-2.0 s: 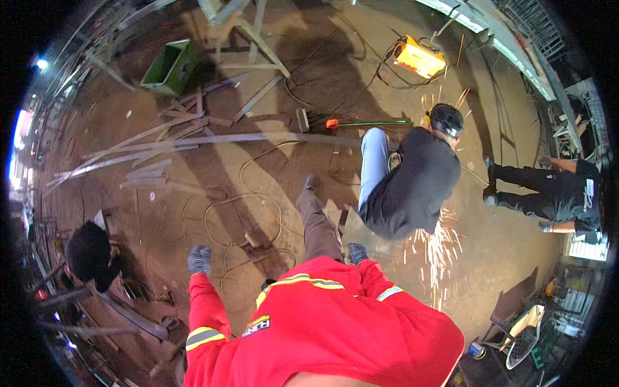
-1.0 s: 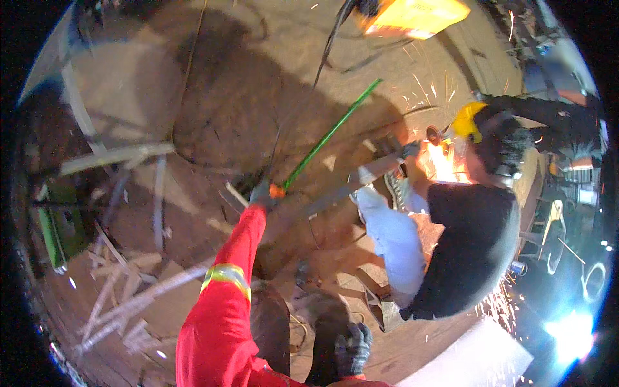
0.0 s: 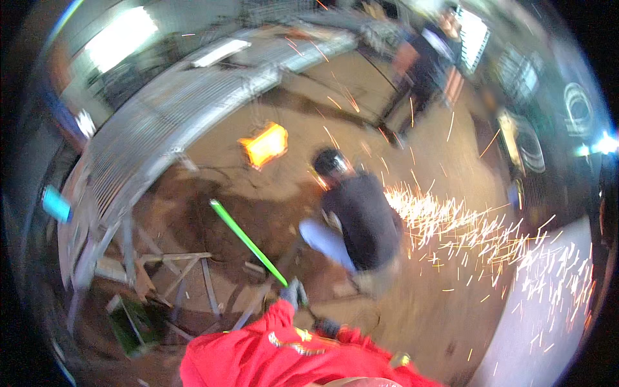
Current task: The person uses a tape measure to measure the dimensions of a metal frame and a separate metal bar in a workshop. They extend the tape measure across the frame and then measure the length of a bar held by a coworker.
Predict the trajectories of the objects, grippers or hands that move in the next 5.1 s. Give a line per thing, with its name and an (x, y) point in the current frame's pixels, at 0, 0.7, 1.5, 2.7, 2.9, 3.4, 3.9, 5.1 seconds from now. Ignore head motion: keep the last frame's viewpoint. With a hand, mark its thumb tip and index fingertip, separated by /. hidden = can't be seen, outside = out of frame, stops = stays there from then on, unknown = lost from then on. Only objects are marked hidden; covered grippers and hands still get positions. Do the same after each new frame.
orange tape measure with green blade: (317, 324) (477, 315) (538, 204) (487, 98) (477, 86) (457, 60) (439, 57) (410, 50)
left hand: (295, 279)/(299, 290) (438, 292)/(428, 299) (507, 109)/(503, 102) (483, 112)/(477, 108) (474, 99)/(467, 95) (457, 69)/(452, 65) (440, 62)/(434, 61) (411, 55)/(405, 57)
right hand: (312, 329)/(312, 330) (431, 322)/(430, 321) (522, 220)/(515, 221) (481, 113)/(479, 111) (471, 99)/(469, 98) (453, 67)/(451, 68) (433, 53)/(431, 52) (398, 53)/(398, 53)

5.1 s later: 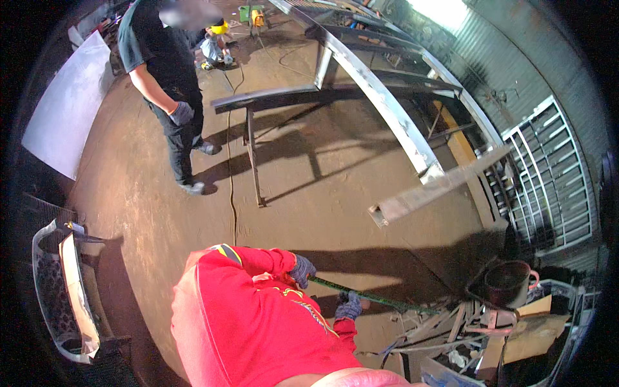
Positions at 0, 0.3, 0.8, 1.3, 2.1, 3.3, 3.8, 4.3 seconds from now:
orange tape measure with green blade: (304, 275) (336, 278) (389, 234) (432, 209) (473, 181) (440, 82) (413, 40) (396, 17)
left hand: (302, 288)/(311, 275) (344, 288)/(344, 276) (399, 237)/(393, 234) (447, 209)/(441, 206) (475, 179)/(473, 179) (448, 80)/(439, 77) (414, 46)/(407, 42) (395, 20)/(391, 13)
right hand: (354, 293)/(351, 293) (383, 276)/(377, 276) (414, 229)/(414, 231) (443, 212)/(442, 215) (474, 167)/(472, 170) (437, 82)/(436, 83) (400, 21)/(400, 23) outside

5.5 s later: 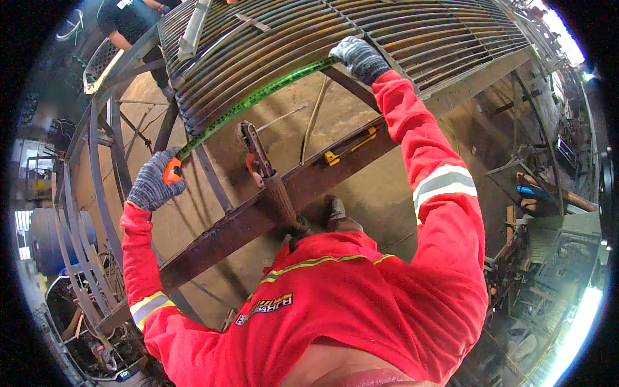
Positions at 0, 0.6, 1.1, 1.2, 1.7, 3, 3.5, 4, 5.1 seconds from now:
orange tape measure with green blade: (173, 171) (165, 182) (170, 183) (169, 185) (170, 177) (177, 165) (175, 170) (174, 171) (179, 167)
right hand: (345, 58)/(333, 56) (375, 53)/(358, 50) (373, 47)/(367, 43) (375, 48)/(367, 43) (383, 49)/(370, 43) (378, 50)/(373, 40) (375, 45)/(376, 39) (372, 43)/(376, 39) (376, 49)/(372, 45)

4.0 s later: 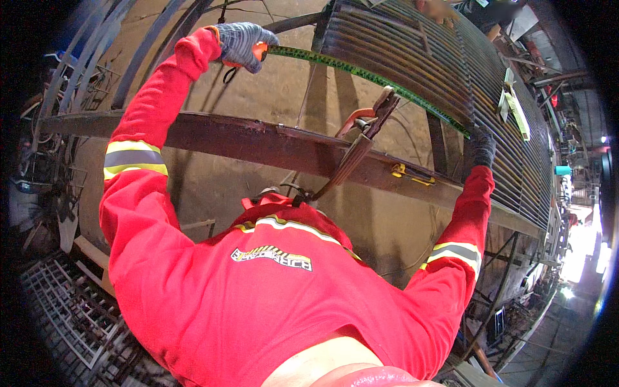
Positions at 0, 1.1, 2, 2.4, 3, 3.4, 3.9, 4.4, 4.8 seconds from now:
orange tape measure with green blade: (259, 51) (267, 53) (267, 53) (266, 53) (164, 155) (202, 301) (161, 346) (100, 287) (71, 222)
left hand: (254, 66)/(278, 41) (257, 68)/(278, 41) (257, 68)/(278, 42) (258, 68)/(280, 43) (165, 187)/(163, 144) (216, 295)/(207, 274) (157, 314)/(156, 306) (106, 279)/(107, 277) (74, 218)/(73, 216)
right hand: (473, 131)/(477, 131) (473, 137)/(474, 133) (478, 140)/(475, 133) (475, 138)/(474, 134) (541, 71)/(537, 59) outside (59, 230)/(58, 229) (68, 240)/(66, 236) (66, 222)/(68, 219)

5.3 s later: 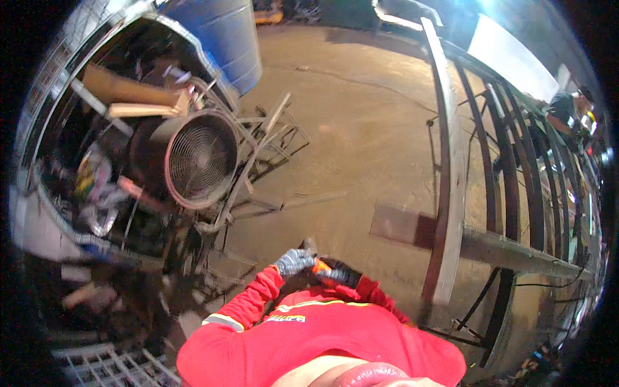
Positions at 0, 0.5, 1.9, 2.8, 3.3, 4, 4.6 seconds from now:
orange tape measure with green blade: (320, 267) (338, 179) (426, 49) (501, 74) (523, 93) (535, 113) (538, 120)
left hand: (312, 263)/(311, 265) (344, 128)/(342, 127) (432, 45)/(432, 49) (502, 73)/(503, 78) (527, 92)/(526, 96) (535, 115)/(533, 119) (540, 119)/(538, 126)
right hand: (316, 274)/(311, 265) (335, 178)/(334, 181) (425, 50)/(425, 54) (504, 76)/(502, 76) (526, 97)/(525, 99) (538, 115)/(537, 117) (537, 122)/(536, 123)

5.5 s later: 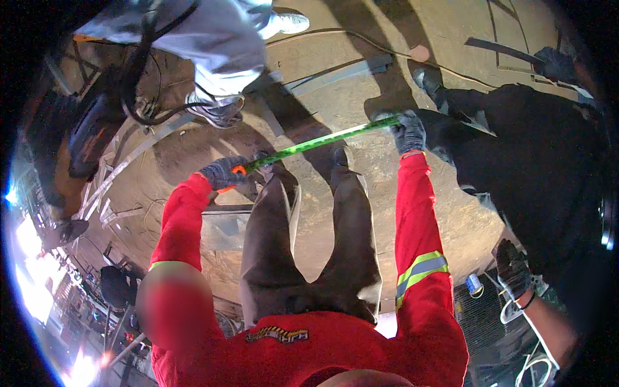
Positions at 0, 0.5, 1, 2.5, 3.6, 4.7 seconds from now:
orange tape measure with green blade: (237, 173) (243, 232) (236, 233) (319, 185) (211, 192) (218, 95)
long flat steel bar: (145, 145) (145, 145) (145, 145) (145, 145) (191, 124) (191, 97)
left hand: (246, 181)/(247, 164) (252, 236)/(253, 208) (242, 231)/(227, 179) (107, 187)/(109, 184) (197, 123)/(198, 121) (213, 87)/(213, 78)
right hand: (399, 116)/(402, 114) (397, 175)/(383, 166) (313, 227)/(306, 203) (324, 176)/(321, 175) (207, 191)/(218, 184) (225, 89)/(224, 84)

